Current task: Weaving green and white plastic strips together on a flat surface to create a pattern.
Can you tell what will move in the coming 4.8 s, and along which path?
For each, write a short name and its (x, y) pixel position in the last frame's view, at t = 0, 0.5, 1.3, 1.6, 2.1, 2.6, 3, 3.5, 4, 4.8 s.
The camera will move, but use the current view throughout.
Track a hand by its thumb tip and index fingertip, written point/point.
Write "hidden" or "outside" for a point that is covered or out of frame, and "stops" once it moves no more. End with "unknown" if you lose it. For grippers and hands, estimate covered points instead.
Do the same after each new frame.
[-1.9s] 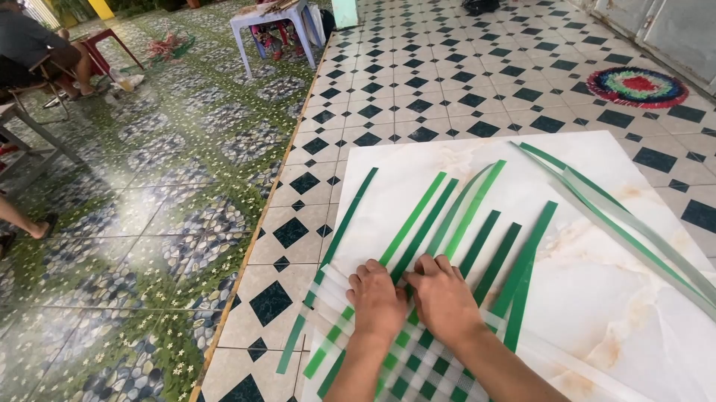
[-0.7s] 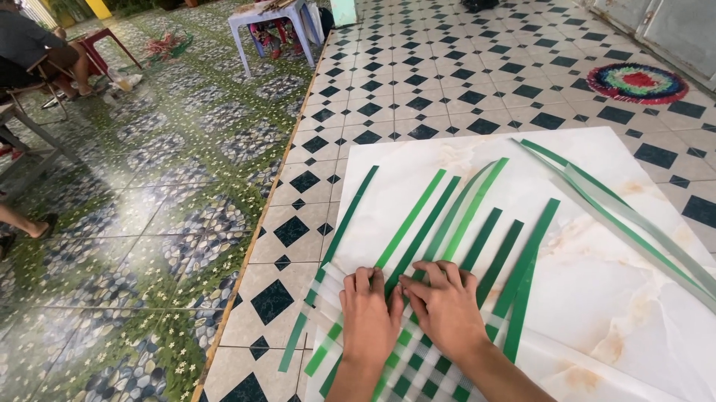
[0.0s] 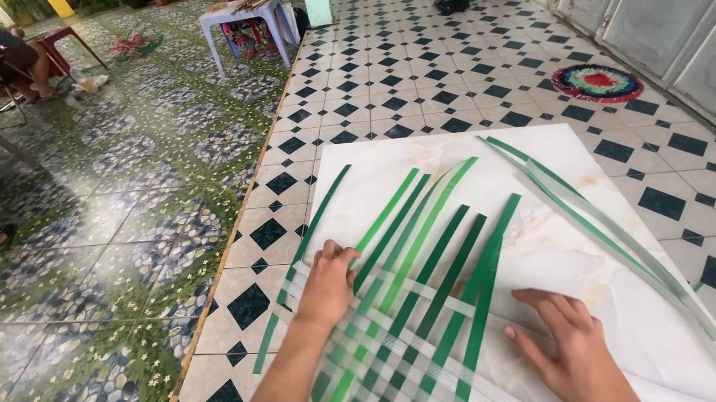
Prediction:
translucent white plastic strip: (465, 309) (468, 310) (465, 308) (462, 307) (460, 312) (462, 310) (457, 323) (460, 326) (460, 331) (476, 327)
left hand: (350, 275)/(359, 256) (351, 272)/(362, 268) (343, 272)/(352, 249) (405, 327)/(364, 279) (428, 348)/(368, 293) (437, 336)/(376, 284) (442, 340)/(377, 284) stops
right hand: (510, 334)/(514, 301) (509, 341)/(501, 319) (500, 337)/(491, 317) (503, 333)/(493, 313) (492, 323)/(492, 330) (513, 329)/(515, 339) (486, 331)/(492, 344) (498, 337)/(494, 343) (495, 336)/(487, 337) (506, 362)/(518, 348)

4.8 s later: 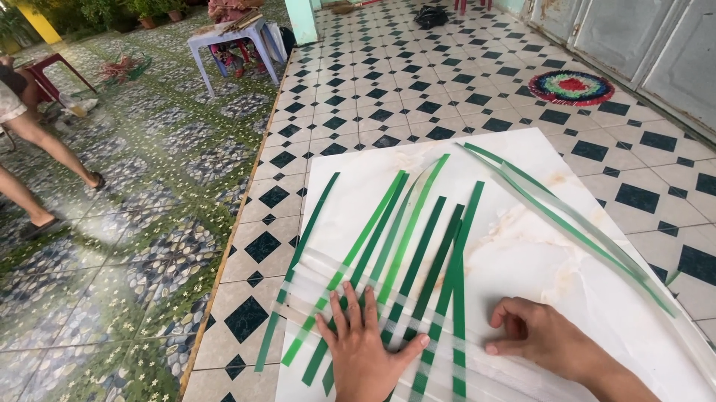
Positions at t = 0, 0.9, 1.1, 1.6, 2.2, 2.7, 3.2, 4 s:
woven mat of green and white strips: (378, 313) (388, 311) (390, 310) (391, 312) stops
dark green plastic strip: (293, 265) (294, 266) (296, 264) (291, 269) (291, 271) (292, 270) (291, 271) (288, 282)
left hand: (428, 331)/(366, 282) (443, 333)/(400, 275) (440, 333)/(428, 295) (441, 330)/(423, 296) (445, 330)/(426, 296) (446, 336)/(429, 295) (447, 332)/(422, 298) (450, 329)/(424, 302)
right hand: (487, 350)/(498, 336) (460, 345)/(473, 302) (464, 348)/(463, 306) (489, 374)/(485, 314) outside/(473, 310) (452, 391)/(465, 305) (449, 385)/(471, 311) (453, 400)/(467, 300)

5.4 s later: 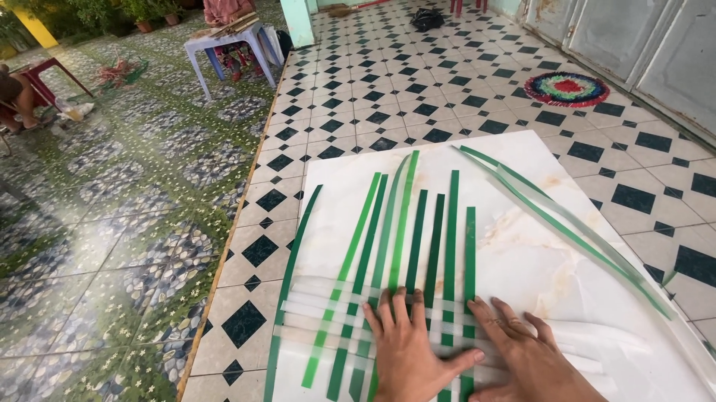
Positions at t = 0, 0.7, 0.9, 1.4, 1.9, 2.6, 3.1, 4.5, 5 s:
dark green plastic strip: (285, 285) (251, 380) stops
left hand: (486, 350)/(416, 292) (461, 333)/(425, 296) (460, 331)/(426, 295) (445, 326)/(426, 293) (444, 327)/(426, 291) (338, 328)/(328, 292) (296, 340)/(294, 310) (318, 374)/(310, 354) unknown
right hand: outside/(473, 306) (451, 393)/(473, 312) (451, 394)/(472, 313) (447, 380)/(470, 312) (448, 377)/(470, 311) (452, 368)/(475, 310) (450, 369)/(473, 311) stops

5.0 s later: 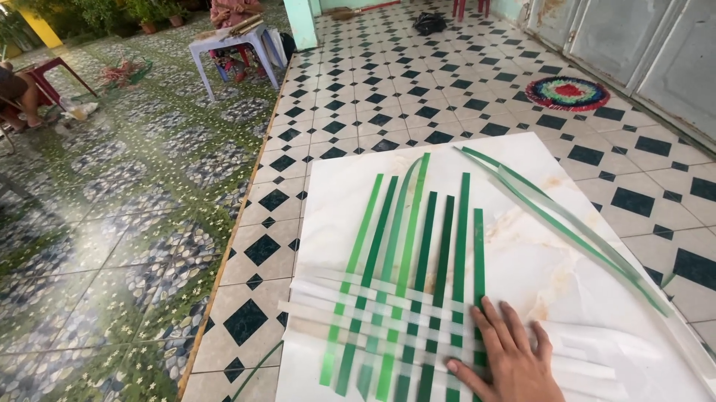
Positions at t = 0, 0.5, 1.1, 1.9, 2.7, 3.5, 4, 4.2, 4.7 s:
translucent white plastic strip: (582, 228) (582, 228) (582, 228) (582, 228) (594, 224) (540, 328) (548, 327) (564, 358) (548, 336)
right hand: (448, 362)/(474, 308) (448, 361)/(473, 307) (460, 358)/(473, 307) (515, 340)/(503, 296) (667, 314)/(672, 322) (629, 386)/outside (646, 356)/(648, 388) (677, 373)/outside (645, 343)/(684, 381)

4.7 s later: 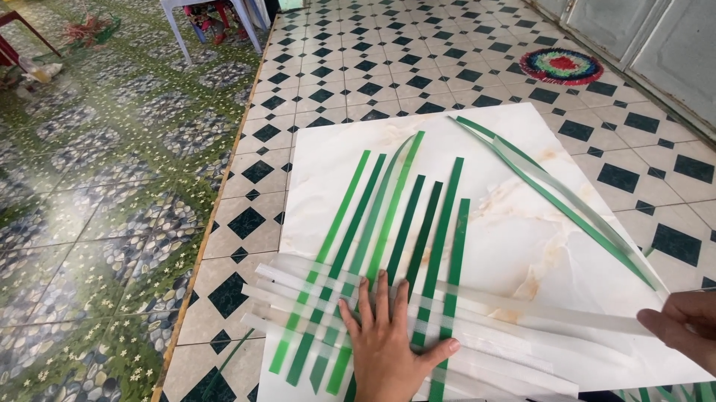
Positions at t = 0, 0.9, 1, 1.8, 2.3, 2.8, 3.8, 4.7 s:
translucent white plastic strip: (537, 309) (554, 309) (553, 309) (558, 314) (552, 314) (551, 313) (543, 322) (528, 316)
right hand: (634, 315)/(668, 351) (465, 289)/(466, 295) (464, 287)/(465, 295) (447, 277)/(448, 268) (444, 281)/(446, 280) (445, 281)/(445, 286) (435, 276)/(439, 272) (419, 275)/(415, 270)

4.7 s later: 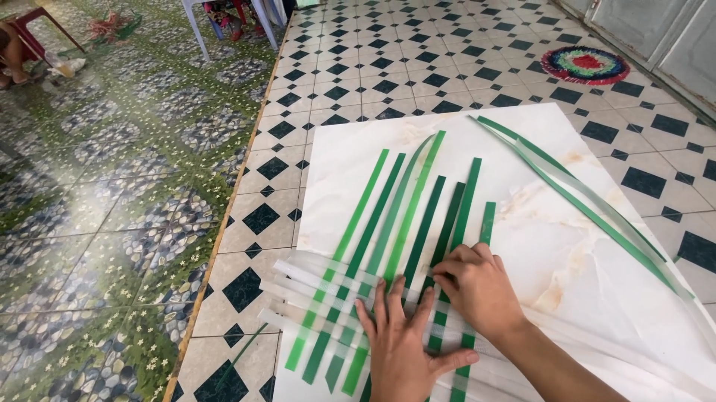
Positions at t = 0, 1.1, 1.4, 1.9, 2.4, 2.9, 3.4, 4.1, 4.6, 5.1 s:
translucent white plastic strip: (554, 324) (512, 299) (507, 302) (508, 304) (505, 310) (504, 310) (506, 308) (502, 300) (494, 296) (492, 297)
left hand: (480, 351)/(433, 286) (475, 337)/(402, 282) (472, 337)/(403, 282) (471, 335)/(408, 285) (469, 339)/(416, 287) stops
right hand: (438, 277)/(434, 272) (427, 259)/(429, 263) (417, 270)/(427, 268) (433, 257)/(430, 262) (433, 258)/(426, 260) (427, 267)/(427, 273) (428, 270)/(434, 277) (412, 266)/(415, 265) (413, 265)/(411, 265) (408, 264)/(405, 265)

